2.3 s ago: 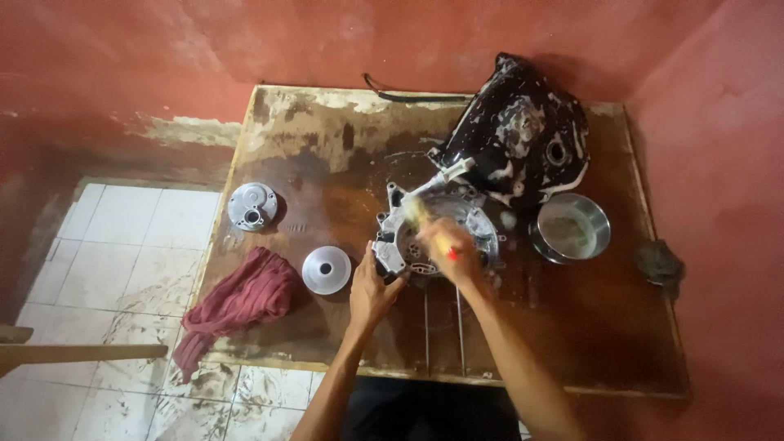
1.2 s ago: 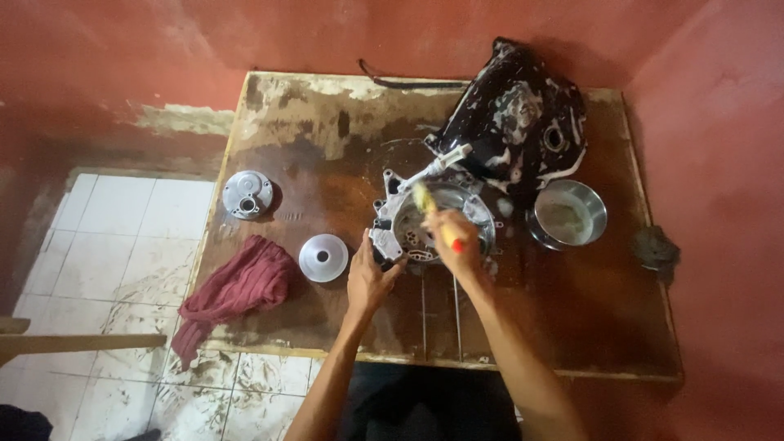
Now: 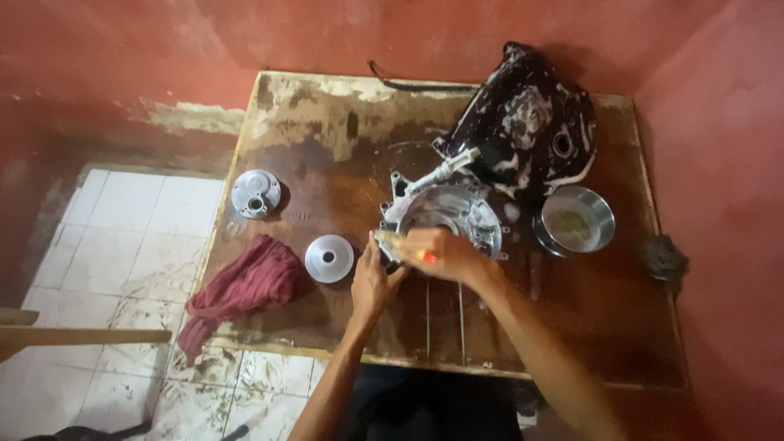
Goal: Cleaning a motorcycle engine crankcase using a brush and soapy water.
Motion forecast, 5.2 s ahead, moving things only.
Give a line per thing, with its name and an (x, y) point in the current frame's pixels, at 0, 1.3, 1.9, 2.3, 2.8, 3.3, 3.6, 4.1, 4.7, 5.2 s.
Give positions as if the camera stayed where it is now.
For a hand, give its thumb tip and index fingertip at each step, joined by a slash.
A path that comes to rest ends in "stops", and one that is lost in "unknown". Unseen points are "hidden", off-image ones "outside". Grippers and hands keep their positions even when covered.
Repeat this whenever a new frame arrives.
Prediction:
yellow paintbrush with red tip: (405, 247) (452, 220) (460, 224) (430, 228) (467, 227) (431, 232) (429, 233) (435, 253) (468, 247) (435, 266)
right hand: (400, 256)/(404, 255) (450, 210)/(446, 222) (454, 221)/(453, 225) (423, 226)/(421, 228) (461, 221)/(458, 226) (422, 229)/(423, 233) (420, 234)/(422, 233) (430, 247)/(432, 255) (463, 242)/(461, 255) (431, 265)/(433, 272)

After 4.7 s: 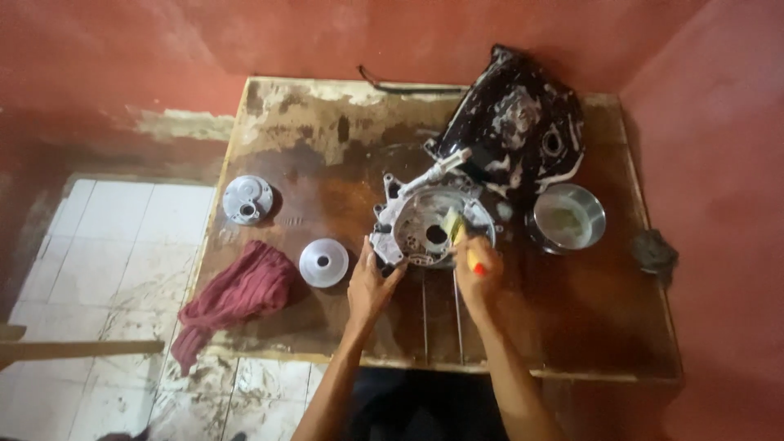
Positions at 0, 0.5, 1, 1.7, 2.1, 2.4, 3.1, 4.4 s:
yellow paintbrush with red tip: (466, 244) (433, 264) (457, 246) (426, 261) (452, 259) (454, 269) (467, 283) (480, 266)
right hand: (461, 239)/(459, 252) (429, 263)/(431, 270) (453, 240)/(452, 253) (418, 261)/(419, 267) (450, 253)/(449, 258) (451, 261)/(454, 269) (470, 272)/(469, 280) (467, 272)/(465, 261)

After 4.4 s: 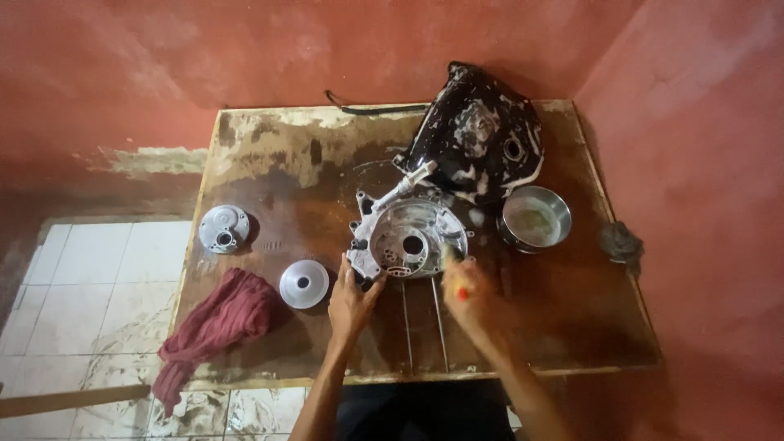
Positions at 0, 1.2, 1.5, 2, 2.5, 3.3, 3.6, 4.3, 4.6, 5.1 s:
yellow paintbrush with red tip: (456, 268) (457, 273) (453, 272) (439, 279) (475, 262) (455, 273) (432, 280) (469, 260) (569, 218) (534, 244)
right hand: (445, 275)/(442, 264) (450, 271)/(453, 278) (446, 270)/(447, 273) (464, 252)/(464, 264) (471, 255)/(471, 267) (459, 257)/(461, 266) (425, 275)/(426, 279) (464, 256)/(465, 266) (573, 204)/(574, 218) (552, 241)/(547, 241)

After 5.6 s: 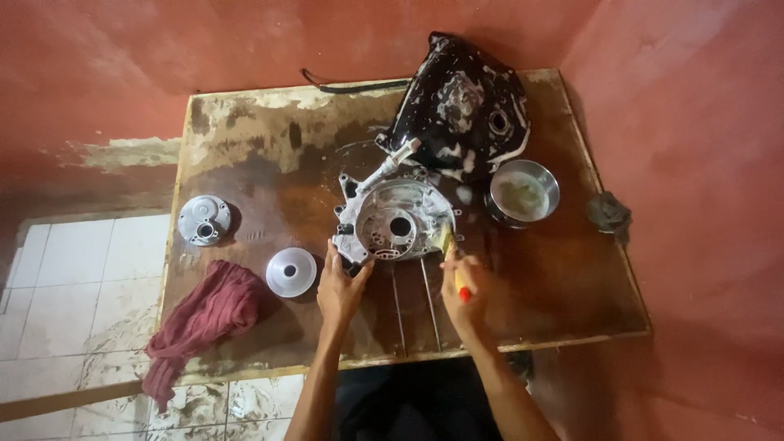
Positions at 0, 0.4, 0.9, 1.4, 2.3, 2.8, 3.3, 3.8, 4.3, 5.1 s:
yellow paintbrush with red tip: (454, 260) (432, 279) (448, 254) (413, 230) (403, 225) (359, 234) (367, 213) (429, 178) (400, 201) (377, 220)
right hand: (440, 273)/(438, 275) (430, 277)/(430, 273) (442, 253)/(442, 259) (401, 236)/(400, 228) (393, 234)/(393, 240) (355, 242)/(354, 239) (372, 211)/(371, 215) (387, 220)/(385, 221) (387, 216)/(384, 217) (379, 204)/(379, 210)

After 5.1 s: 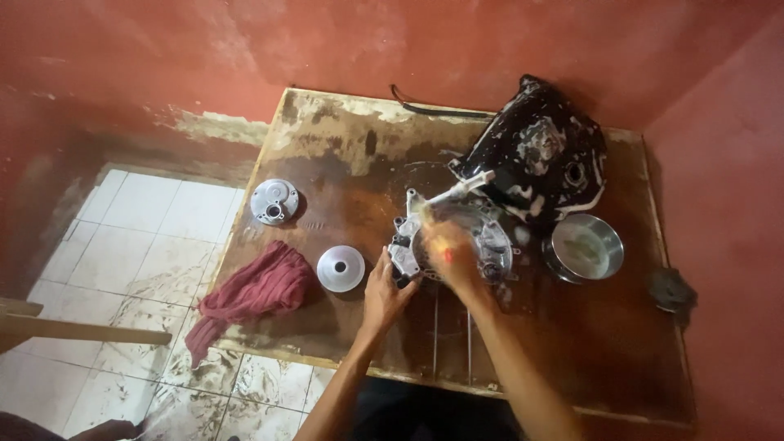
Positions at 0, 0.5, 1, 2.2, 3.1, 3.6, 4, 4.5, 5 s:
yellow paintbrush with red tip: (436, 234) (457, 241) (440, 274) (427, 279) (432, 289) (427, 304) (430, 309) (424, 294) (458, 286)
left hand: (418, 280)/(386, 246) (413, 277)/(382, 248) (408, 283)/(382, 256) (413, 292)/(381, 266) (409, 298)/(380, 265) (392, 303)/(381, 264) (392, 301)/(380, 264) (405, 297)/(377, 264) (407, 303)/(380, 261)
right hand: (442, 219)/(440, 224) (443, 247)/(442, 252) (427, 277)/(429, 281) (415, 288)/(416, 290) (431, 284)/(431, 288) (426, 295)/(426, 302) (424, 305)/(421, 311) (424, 290)/(424, 293) (444, 295)/(445, 298)

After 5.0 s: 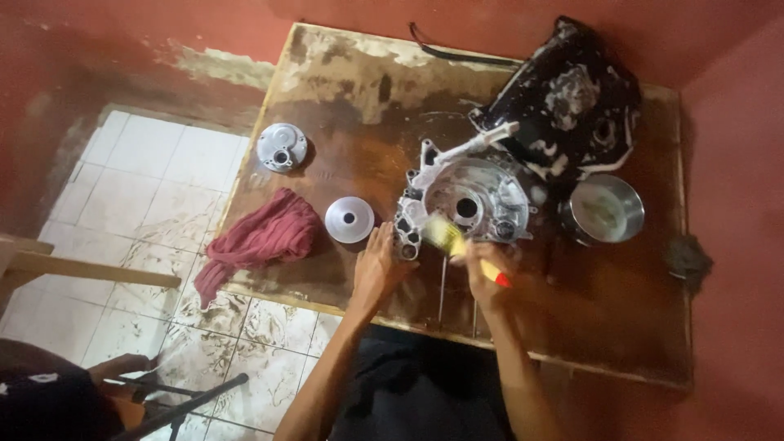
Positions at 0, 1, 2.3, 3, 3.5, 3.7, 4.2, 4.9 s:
yellow paintbrush with red tip: (468, 251) (455, 245) (627, 231) (482, 206) (469, 217) (449, 228) (465, 217) (461, 222)
left hand: (414, 266)/(388, 222) (420, 250)/(395, 214) (424, 249)/(403, 211) (416, 250)/(391, 211) (419, 254)/(395, 214) (418, 253)/(393, 213) (419, 253)/(394, 213) (421, 252)/(400, 214)
right hand: (454, 259)/(455, 263) (460, 239)/(458, 239) (651, 228)/(638, 238) (495, 215)/(489, 210) (464, 220)/(460, 229) (450, 221)/(450, 231) (480, 211)/(474, 217) (462, 215)/(455, 228)

